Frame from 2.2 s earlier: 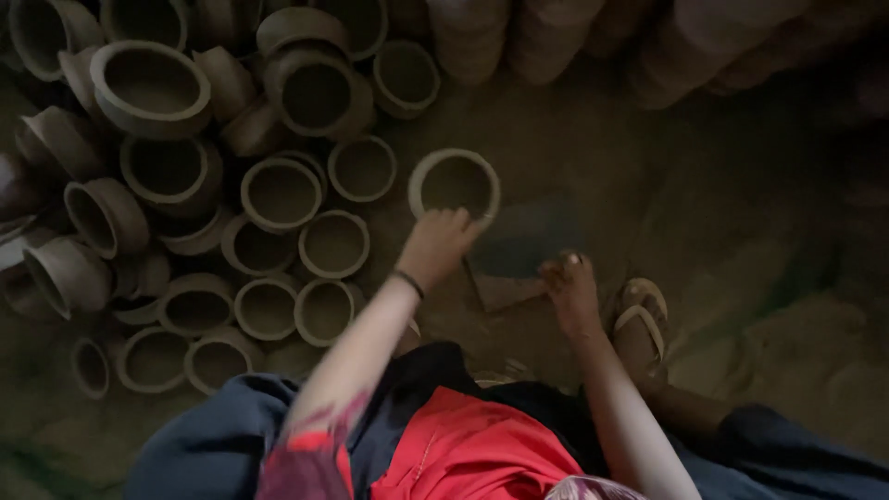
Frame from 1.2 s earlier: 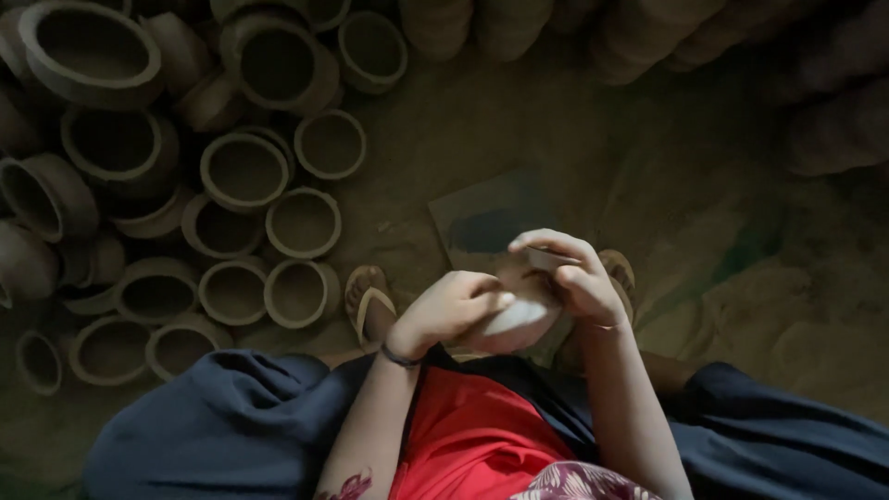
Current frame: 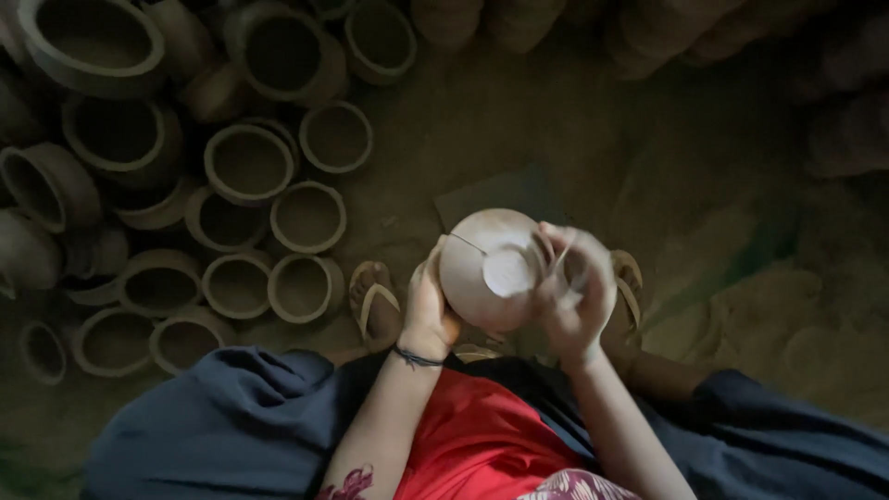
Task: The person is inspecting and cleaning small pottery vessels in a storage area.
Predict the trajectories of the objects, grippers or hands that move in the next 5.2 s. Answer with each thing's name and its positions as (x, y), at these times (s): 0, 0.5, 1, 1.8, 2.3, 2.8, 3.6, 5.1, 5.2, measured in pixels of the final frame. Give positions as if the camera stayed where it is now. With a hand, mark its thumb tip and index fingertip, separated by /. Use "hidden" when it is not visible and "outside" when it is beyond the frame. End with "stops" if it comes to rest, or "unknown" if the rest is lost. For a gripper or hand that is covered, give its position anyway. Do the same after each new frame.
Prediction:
small round clay pot: (493, 269) (488, 276) (508, 244) (554, 286) (569, 286) (516, 264) (592, 278) (581, 272) (578, 265)
ring-shaped scraper tool: (563, 267) (533, 303) (567, 312) (664, 337) (605, 192) (631, 298) hidden hidden hidden
left hand: (437, 240)/(464, 235) (447, 277)/(473, 278) (496, 284)/(496, 251) unknown
right hand: (545, 267)/(561, 230) (507, 300)/(524, 263) (546, 175)/(516, 156) (645, 375)/(620, 338) (614, 163)/(581, 131) (593, 331)/(596, 265) (534, 273)/(513, 210) unknown

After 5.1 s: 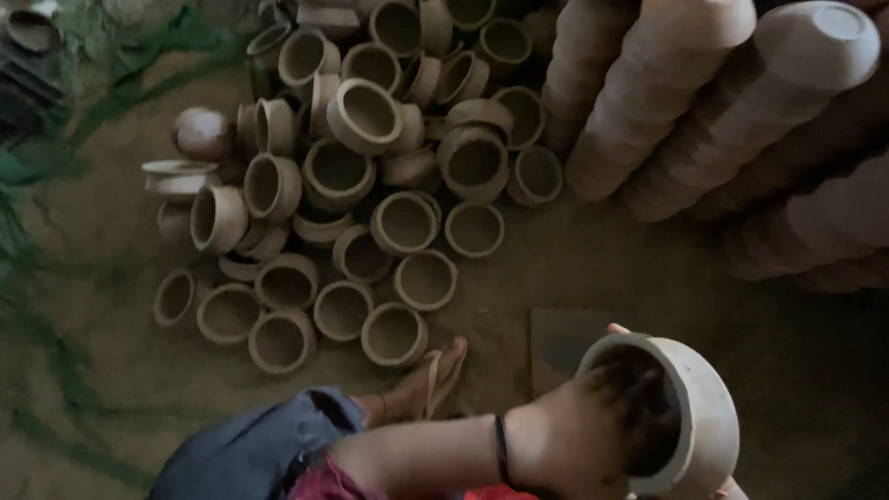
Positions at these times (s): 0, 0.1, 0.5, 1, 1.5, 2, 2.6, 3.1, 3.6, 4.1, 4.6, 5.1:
small round clay pot: (660, 414) (661, 405) (598, 363) (606, 396) (629, 418) (664, 379) (646, 369) (644, 362) (611, 345) (619, 345) (631, 357) (613, 357)
ring-shaped scraper tool: hidden hidden (726, 395) (685, 485) (678, 450) (671, 416) (650, 417) (639, 388) (647, 403) (629, 381) (637, 399) (631, 413)
left hand: (632, 490)/(662, 426) outside/(654, 446) (535, 318)/(604, 339) (549, 374)/(608, 380) outside/(622, 481) (594, 367)/(620, 409) (608, 375)/(605, 419) (604, 346)/(608, 387) (576, 307)/(567, 343) (579, 306)/(577, 340) (582, 311)/(577, 353) (567, 297)/(580, 330)

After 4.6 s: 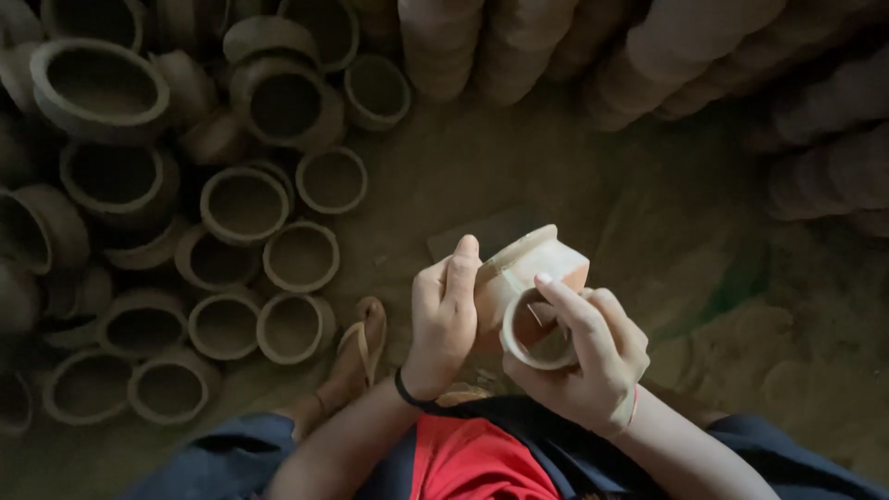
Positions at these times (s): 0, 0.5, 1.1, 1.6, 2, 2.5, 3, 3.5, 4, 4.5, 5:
small round clay pot: (528, 278) (513, 282) (530, 292) (527, 293) (541, 289) (541, 289) (569, 288) (540, 292) (540, 293) (539, 294) (524, 278)
ring-shaped scraper tool: (542, 328) (543, 340) (551, 345) (557, 351) (539, 313) (603, 308) (679, 302) (560, 342) (564, 338) (559, 338) (552, 340)
left hand: (465, 244)/(478, 289) (448, 231)/(476, 261) (452, 238)/(486, 257) (452, 246)/(493, 270) (473, 265)/(509, 297) (512, 305)/(511, 329) (552, 304)/(535, 322) (506, 302)/(511, 342) (507, 297)/(518, 344) (504, 294)/(526, 322) (463, 252)/(475, 295)
right hand: (517, 325)/(549, 276) (514, 338)/(549, 291) (511, 344)/(557, 299) (517, 344)/(556, 308) (508, 319)/(539, 268) (571, 238)/(557, 228) (675, 288)/(693, 226) (530, 329)/(579, 284) (527, 327)/(561, 280) (526, 327)/(561, 277) (531, 352)/(549, 290)

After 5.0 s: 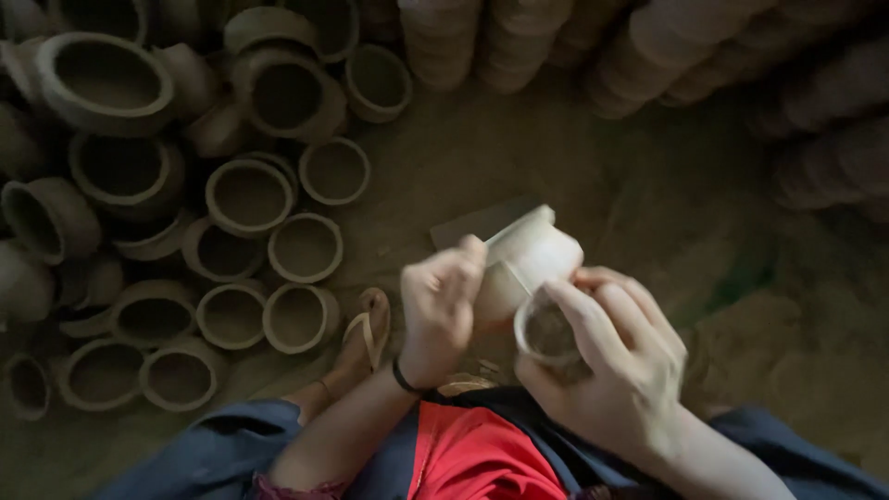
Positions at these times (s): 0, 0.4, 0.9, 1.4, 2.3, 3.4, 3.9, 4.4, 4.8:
small round clay pot: (522, 267) (524, 266) (519, 260) (519, 277) (512, 269) (520, 314) (517, 305) (501, 275) (517, 269)
ring-shaped scraper tool: (550, 328) (556, 329) (532, 290) (538, 317) (534, 329) (565, 316) (566, 303) (628, 242) (600, 254)
left hand: (461, 241)/(473, 284) (476, 250)/(487, 271) (481, 251)/(490, 274) (459, 240)/(475, 289) (431, 222)/(472, 249) (475, 265)/(517, 274) (465, 256)/(510, 261) (432, 232)/(482, 226) (438, 260)/(499, 241)
right hand: (529, 340)/(547, 277) (526, 326)/(555, 272) (519, 315)/(536, 252) (513, 321)/(540, 262) (496, 331)/(538, 288) (527, 345)/(546, 267) (528, 337)/(549, 259) (639, 265)/(602, 212) (643, 266)/(590, 229)

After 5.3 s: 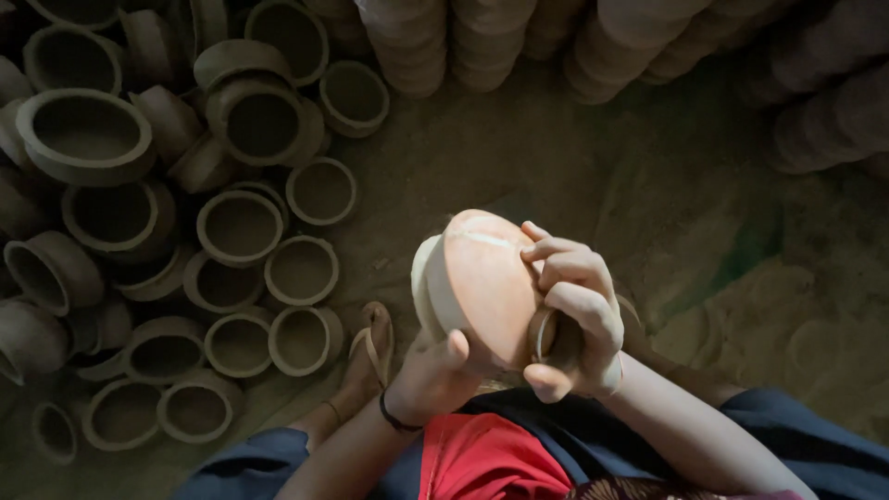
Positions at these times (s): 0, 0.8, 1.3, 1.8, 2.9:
small round clay pot: (479, 293) (493, 309) (494, 311) (488, 298) (466, 298)
ring-shaped scraper tool: (550, 337) (574, 356) (569, 332) (551, 337) (537, 353)
left hand: (451, 333)/(497, 284) (395, 284)/(488, 276) (463, 373)/(490, 296) (429, 355)/(480, 295) (438, 379)/(455, 288)
right hand: (527, 382)/(541, 294) (542, 396)/(560, 316) (558, 386)/(561, 291) (503, 381)/(560, 284) (488, 389)/(538, 305)

